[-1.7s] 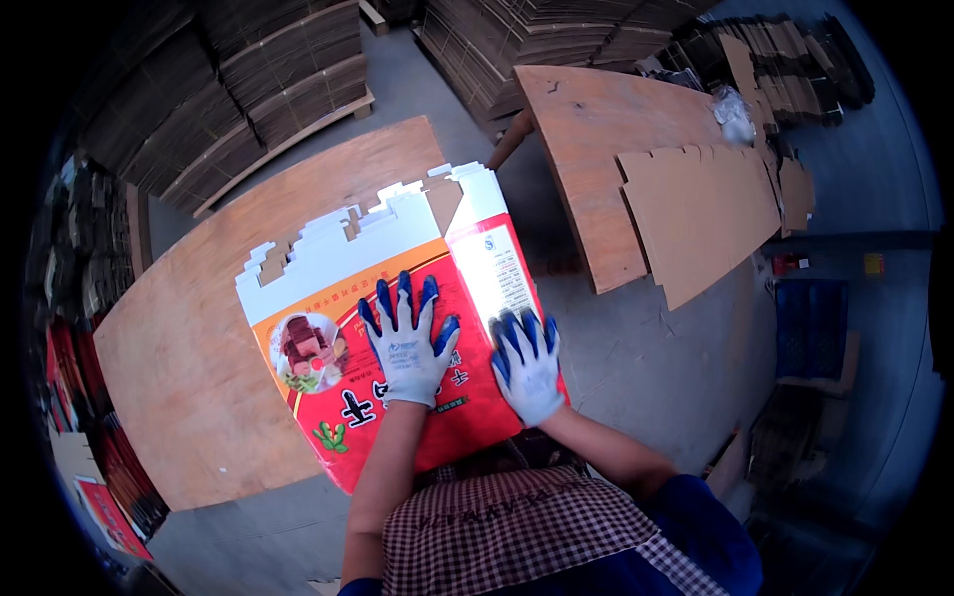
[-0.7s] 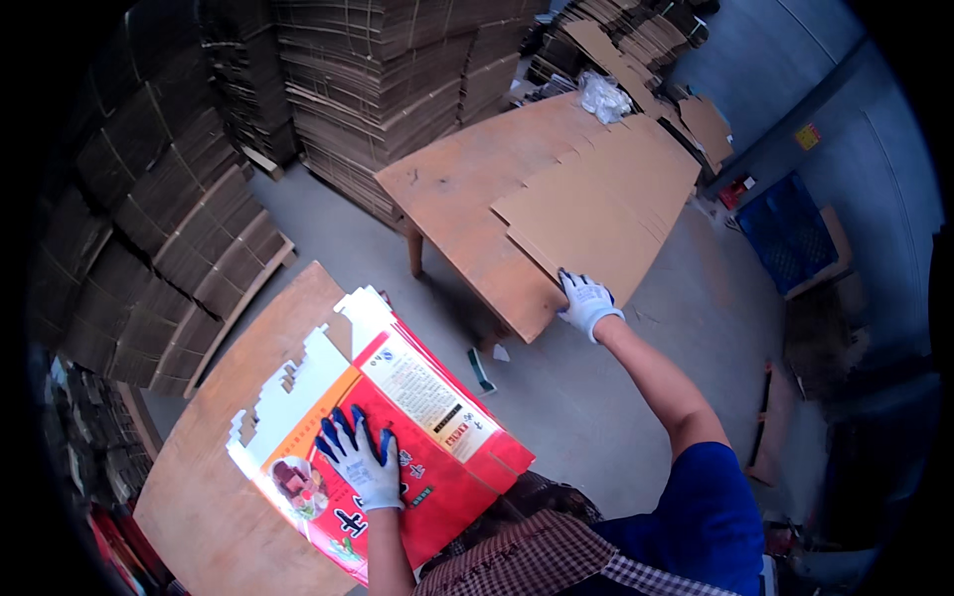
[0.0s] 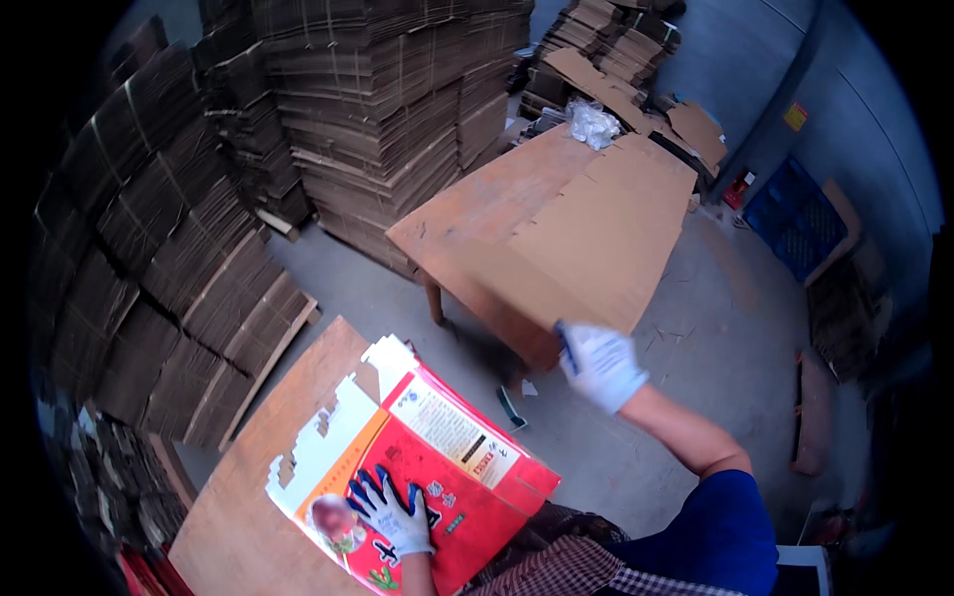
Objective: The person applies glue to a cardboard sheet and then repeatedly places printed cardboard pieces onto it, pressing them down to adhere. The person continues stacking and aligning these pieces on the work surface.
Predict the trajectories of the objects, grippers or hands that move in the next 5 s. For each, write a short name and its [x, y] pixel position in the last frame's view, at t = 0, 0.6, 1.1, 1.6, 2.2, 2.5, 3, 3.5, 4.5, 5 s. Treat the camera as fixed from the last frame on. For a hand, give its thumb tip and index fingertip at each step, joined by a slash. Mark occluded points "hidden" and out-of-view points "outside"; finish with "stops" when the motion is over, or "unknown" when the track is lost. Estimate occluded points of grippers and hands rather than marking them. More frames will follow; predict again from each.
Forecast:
red printed cardboard box blank: [589, 261] [600, 234] [437, 451] [418, 481] [426, 476] [413, 490] [414, 490] [412, 487] [416, 470] [416, 470]
red printed cardboard box blank: hidden hidden [618, 236] [618, 236] [618, 236] [618, 236] [618, 236] [618, 236] [618, 228] [569, 278]
left hand: [418, 491]/[379, 474] [419, 482]/[387, 464] [360, 510]/[335, 489] [341, 543]/[308, 533] [447, 463]/[414, 441] [443, 464]/[412, 443] [439, 464]/[413, 443] [434, 467]/[412, 448] [421, 478]/[396, 458] [421, 494]/[395, 474]
right hand: [578, 344]/[573, 316] [731, 196]/[702, 163] [535, 430]/[524, 374] [507, 483]/[503, 444] [550, 384]/[547, 371] [470, 413]/[457, 393] [405, 408]/[388, 388] [416, 429]/[398, 402] [606, 313]/[602, 295] [670, 220]/[656, 194]

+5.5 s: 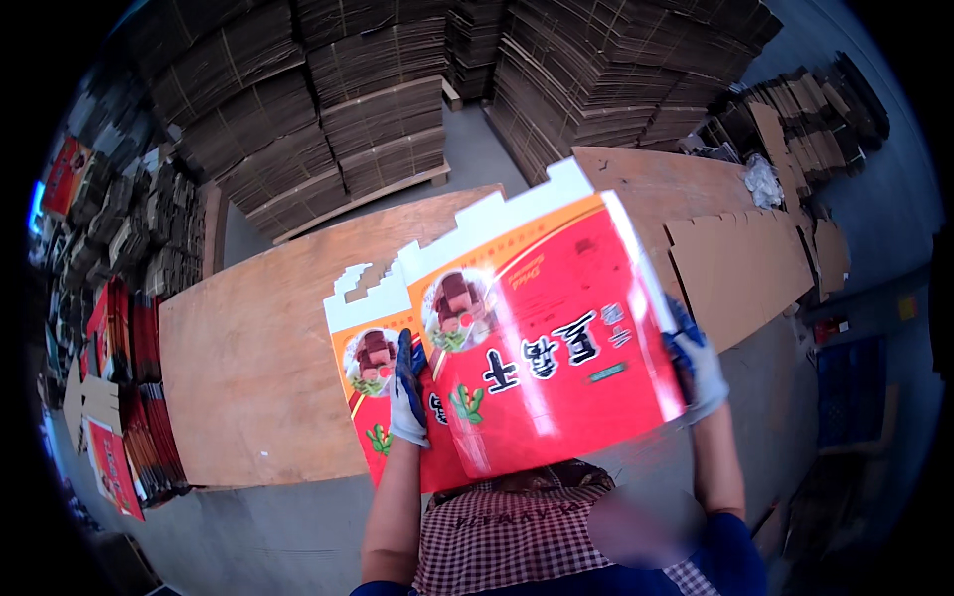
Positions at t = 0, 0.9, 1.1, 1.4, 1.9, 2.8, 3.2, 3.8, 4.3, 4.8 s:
red printed cardboard box blank: [544, 335] [481, 359] [484, 360] [461, 364] [461, 370] [463, 362] [463, 362] [463, 362] [463, 362] hidden
red printed cardboard box blank: [742, 271] [742, 271] [742, 271] [742, 271] [742, 271] [742, 271] [736, 259] [713, 268] [508, 351] [489, 367]
left hand: [415, 365]/[406, 337] [507, 350]/[491, 315] [508, 350]/[490, 315] [510, 352]/[492, 314] [512, 355]/[494, 318] [494, 356]/[480, 320] [484, 358]/[470, 324] unknown
right hand: [673, 334]/[670, 300] [618, 353]/[630, 329] [640, 327]/[629, 319] [563, 286]/[558, 264] [517, 280]/[512, 259] [641, 366]/[664, 341] [694, 326]/[702, 310] [819, 278]/[812, 252] [624, 364]/[626, 328] [551, 401]/[559, 370]

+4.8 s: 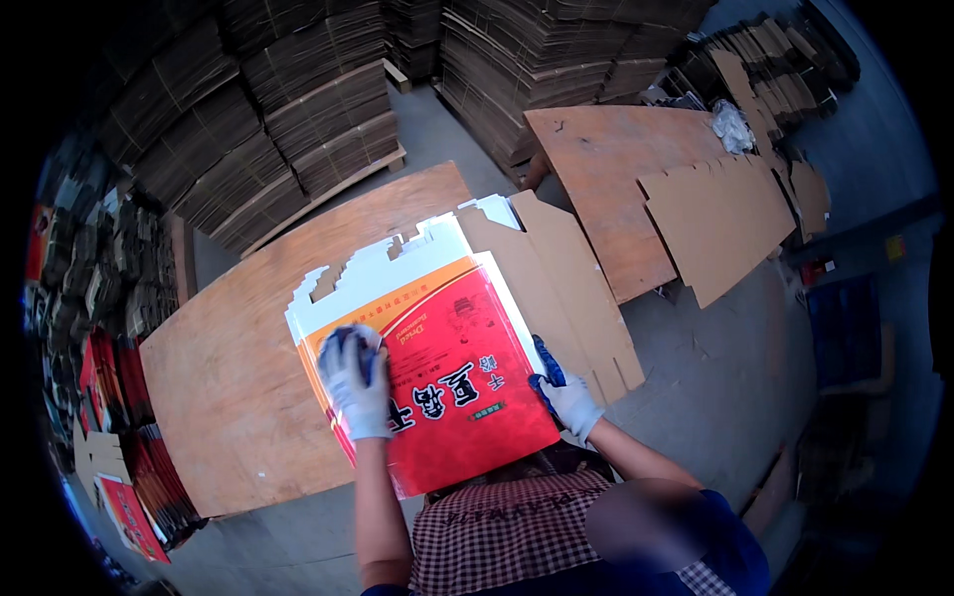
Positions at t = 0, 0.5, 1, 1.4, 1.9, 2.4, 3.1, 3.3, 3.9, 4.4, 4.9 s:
red printed cardboard box blank: [462, 355] [459, 345] [441, 354] [441, 354] [441, 354] [447, 350] [447, 350] [447, 350] [447, 350] [447, 350] hidden
red printed cardboard box blank: [718, 221] [718, 221] [718, 221] [718, 221] [718, 221] [718, 221] [718, 215] [721, 200] [731, 200] [481, 327] [458, 359]
left hand: [381, 360]/[356, 331] [483, 334]/[462, 298] [487, 335]/[466, 305] [488, 334]/[467, 303] [487, 335]/[465, 301] [480, 333]/[458, 296] [464, 341]/[444, 311] [462, 340]/[441, 309] [413, 379]/[395, 348] [370, 378]/[351, 350] [365, 361]/[331, 335]
right hand: [534, 380]/[538, 346] [619, 291]/[609, 284] [485, 248]/[480, 231] [482, 254]/[478, 234] [494, 268]/[490, 239] [608, 367]/[629, 337] [678, 278]/[683, 261] [694, 253]/[698, 227] [853, 225]/[839, 198] [602, 325]/[593, 307] [533, 381]/[527, 367]

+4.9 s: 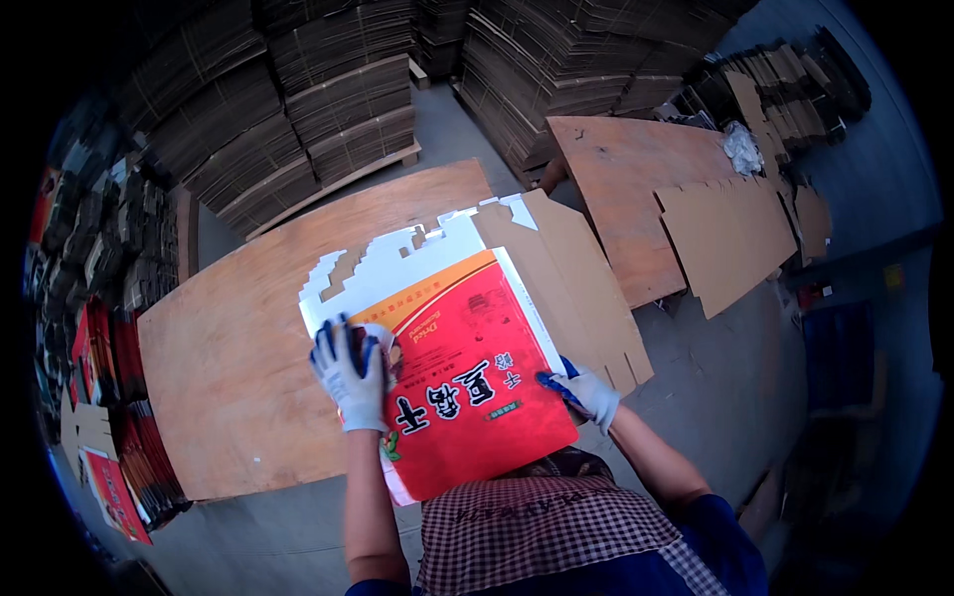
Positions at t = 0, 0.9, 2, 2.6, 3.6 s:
red printed cardboard box blank: [477, 350] [450, 319] [437, 314] [453, 308] [466, 296]
left hand: [380, 346]/[348, 316] [510, 333]/[491, 299] [506, 329]/[487, 298] [476, 266]/[461, 236] [470, 247]/[448, 224]
right hand: [544, 379]/[539, 365] [551, 254]/[544, 231] [503, 266]/[497, 250] [510, 262]/[494, 241] [505, 264]/[493, 236]

